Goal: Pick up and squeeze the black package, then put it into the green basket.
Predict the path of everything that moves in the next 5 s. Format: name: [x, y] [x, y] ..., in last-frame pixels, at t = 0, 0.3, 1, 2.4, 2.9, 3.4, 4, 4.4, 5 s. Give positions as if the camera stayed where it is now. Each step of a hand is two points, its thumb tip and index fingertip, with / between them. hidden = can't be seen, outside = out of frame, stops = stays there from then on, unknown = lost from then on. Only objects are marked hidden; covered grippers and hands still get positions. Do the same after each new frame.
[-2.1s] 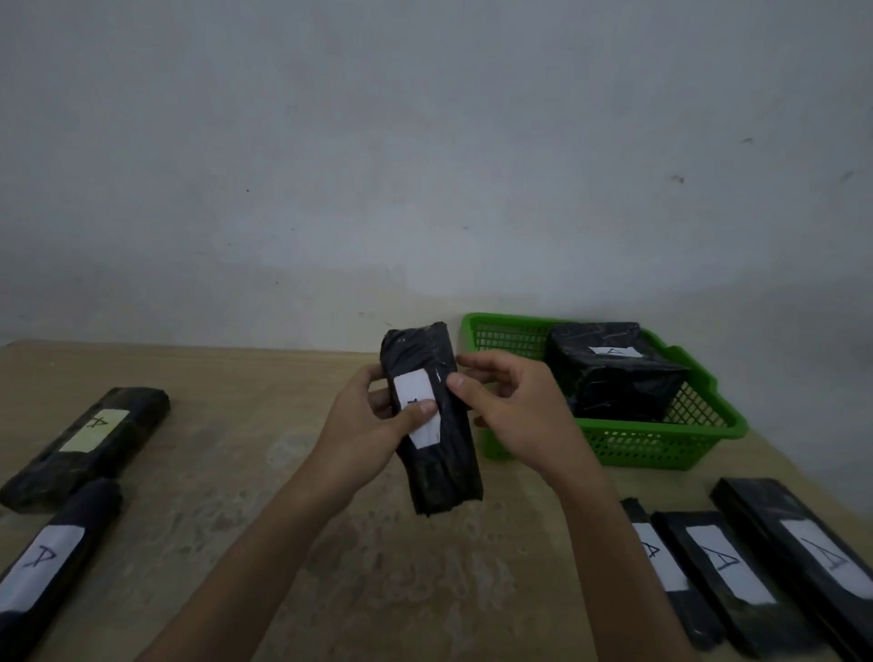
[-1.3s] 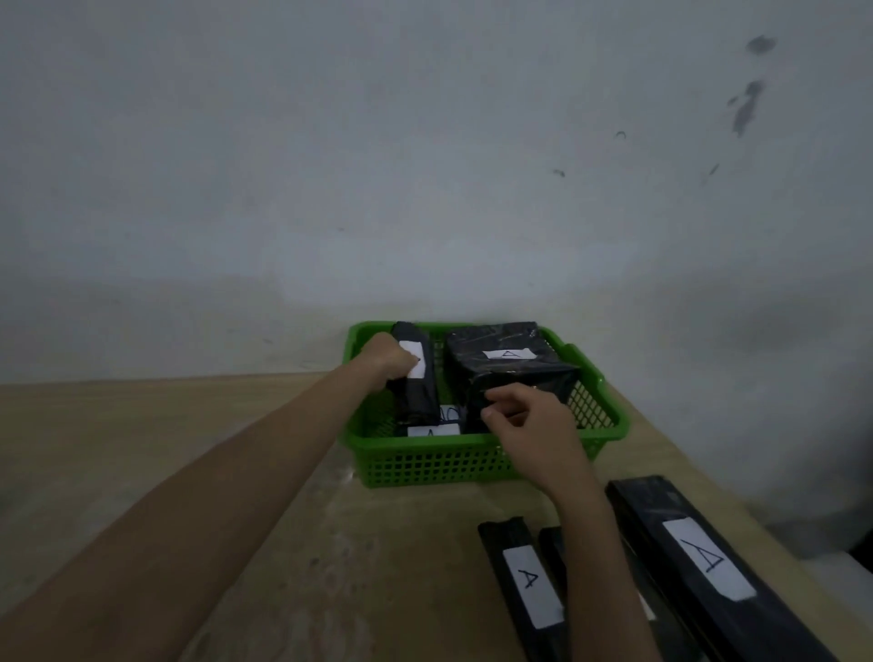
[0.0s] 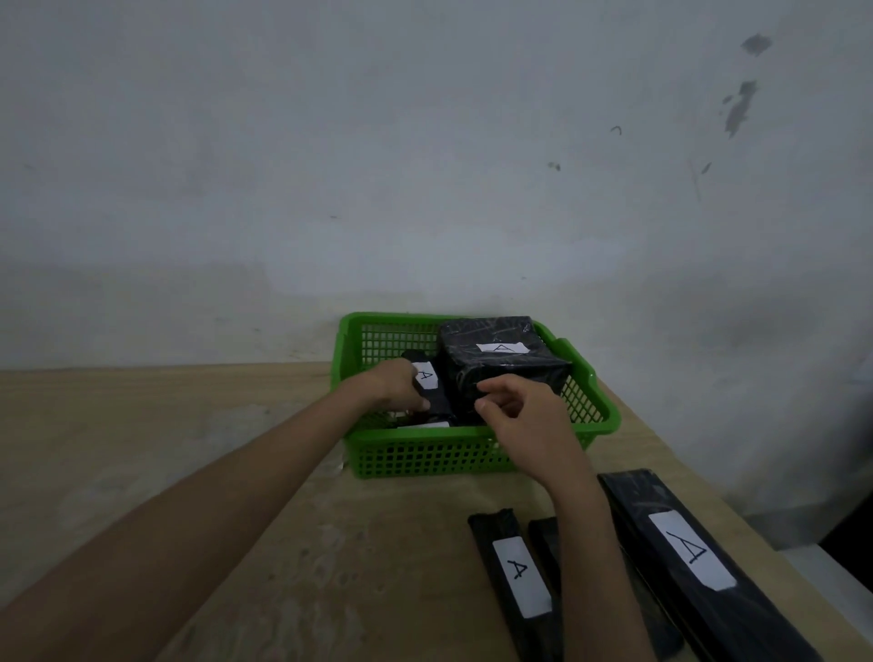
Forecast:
left hand: [430, 403]/[417, 382] [354, 372]/[355, 337] outside outside outside outside outside outside outside
right hand: [479, 398]/[474, 386] [411, 377]/[402, 362] outside [71, 589]/[84, 572] [59, 601]/[60, 583] [80, 602]/[108, 557] [73, 587]/[91, 552] [69, 591]/[76, 572] [60, 582]/[105, 514]

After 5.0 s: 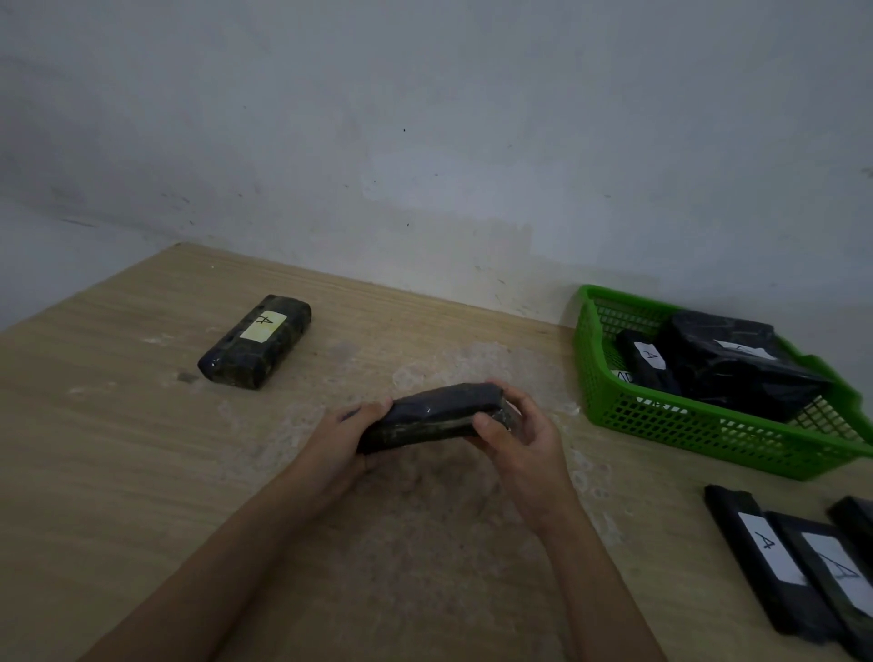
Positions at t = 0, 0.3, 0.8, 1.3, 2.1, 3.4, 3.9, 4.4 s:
slim black package with white A label: [431, 416] [431, 434] [424, 422] [433, 401] [436, 419] [426, 413] [412, 394] [429, 403]
left hand: [392, 399]/[407, 414] [417, 418]/[427, 384] [430, 414]/[435, 396] [409, 396]/[403, 368] [425, 443]/[433, 380] [418, 417]/[420, 382] [352, 383]/[349, 346] [366, 382]/[369, 366]
right hand: [474, 418]/[480, 386] [476, 418]/[471, 391] [447, 422]/[457, 383] [434, 430]/[443, 397] [449, 414]/[471, 369] [436, 420]/[448, 374] [482, 402]/[454, 409] [492, 406]/[486, 396]

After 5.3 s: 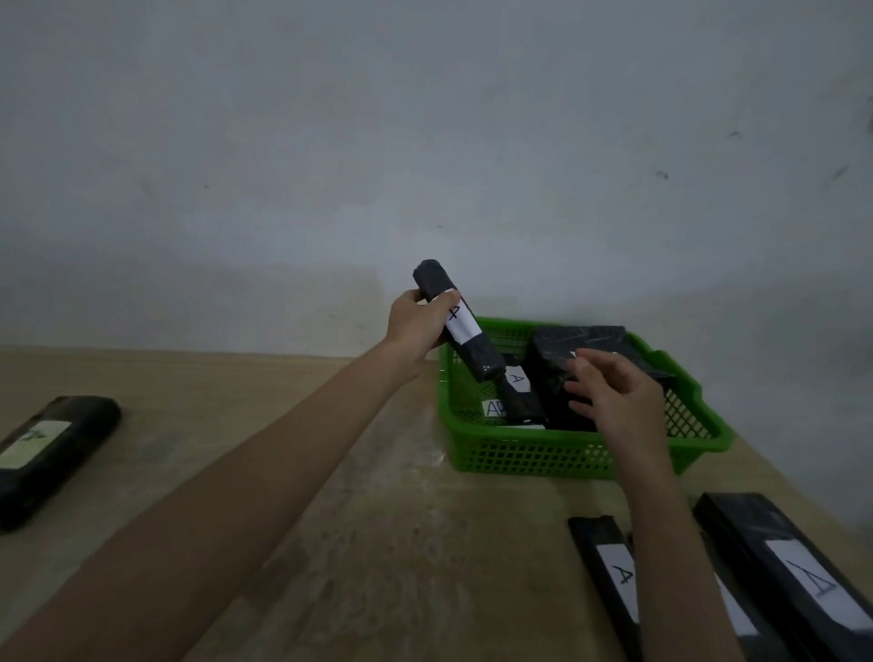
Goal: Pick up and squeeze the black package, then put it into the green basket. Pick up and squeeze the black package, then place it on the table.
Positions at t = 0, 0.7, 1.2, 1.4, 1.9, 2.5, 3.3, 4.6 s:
slim black package with white A label: [458, 319] [487, 395] [490, 398] [471, 399] stops
black package with yellow A label: [44, 453] [44, 453] [44, 453] [44, 453] [44, 453] [86, 449] [198, 356] [294, 377]
left hand: [454, 294]/[442, 298] [503, 372]/[475, 373] [516, 366]/[483, 383] [512, 352]/[483, 339] [217, 376]/[198, 356] [70, 439]/[2, 411] [136, 325]/[39, 291] [204, 353]/[203, 345]
right hand: [578, 359]/[574, 352] [572, 384]/[568, 378] [563, 383]/[561, 375] [540, 369]/[534, 364] [244, 402]/[232, 386] [102, 462]/[93, 444] [195, 375]/[214, 335] [280, 361]/[310, 329]

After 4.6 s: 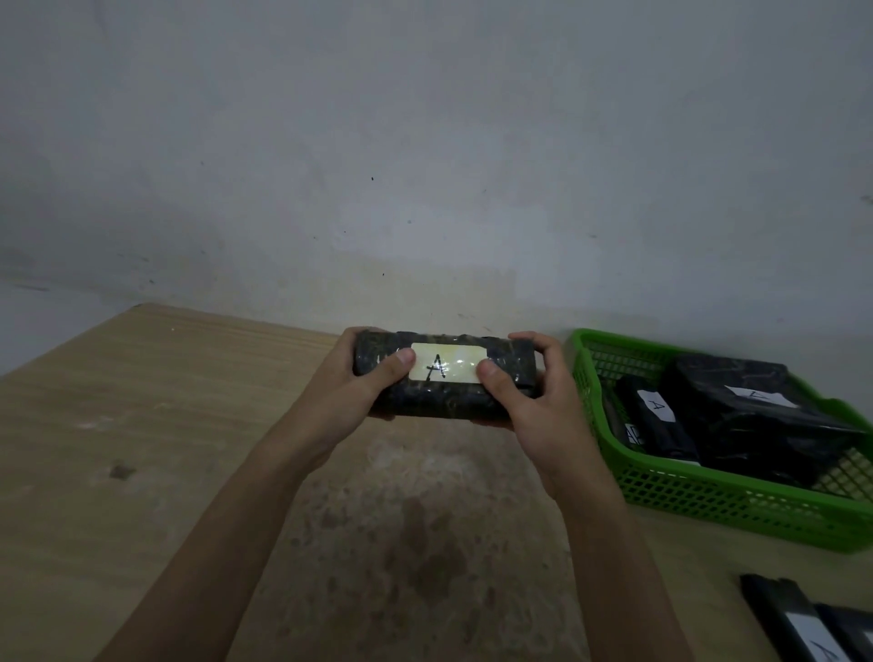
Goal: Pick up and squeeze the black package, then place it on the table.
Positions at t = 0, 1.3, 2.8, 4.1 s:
black package with yellow A label: [445, 374] [452, 375] [439, 367] [444, 411]
left hand: [409, 345]/[399, 336] [404, 342]/[402, 345] [399, 353]/[389, 299] [407, 357]/[419, 349]
right hand: [480, 362]/[504, 333] [495, 353]/[496, 336] [466, 363]/[491, 350] [485, 366]/[490, 332]

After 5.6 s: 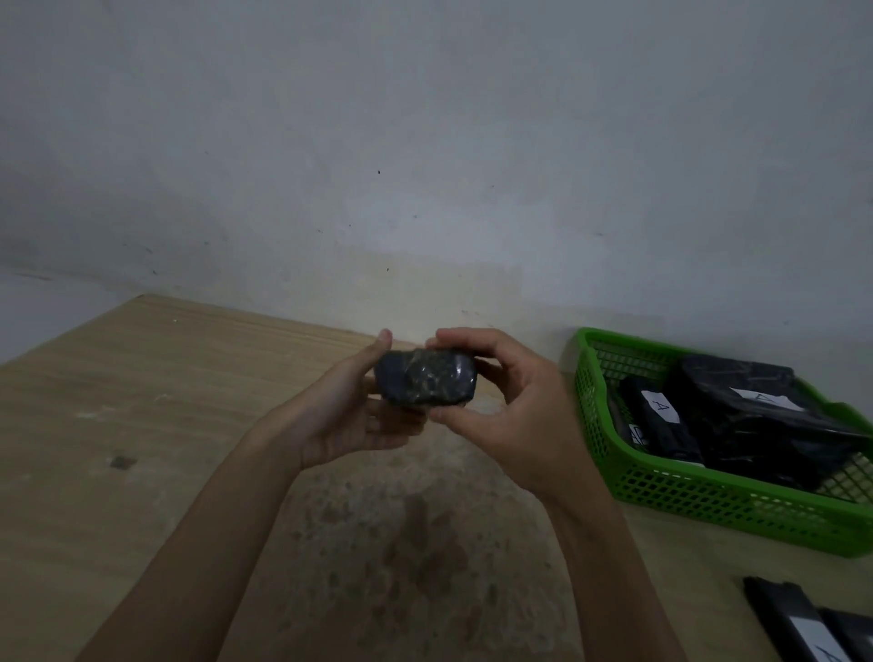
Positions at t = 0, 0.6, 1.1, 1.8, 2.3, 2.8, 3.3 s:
black package with yellow A label: [426, 378] [447, 426] [442, 436] [460, 420] [483, 421] [544, 475] [710, 621]
left hand: [396, 335]/[429, 386] [446, 434]/[448, 343] [454, 368]/[454, 341] [459, 379]/[462, 337] [442, 346]/[439, 333] [537, 434]/[511, 426] [693, 561]/[666, 553]
right hand: [429, 412]/[436, 335] [488, 360]/[497, 327] [470, 366]/[463, 342] [477, 358]/[478, 324] [441, 401]/[479, 330] [517, 477]/[543, 400] [751, 566]/[749, 509]

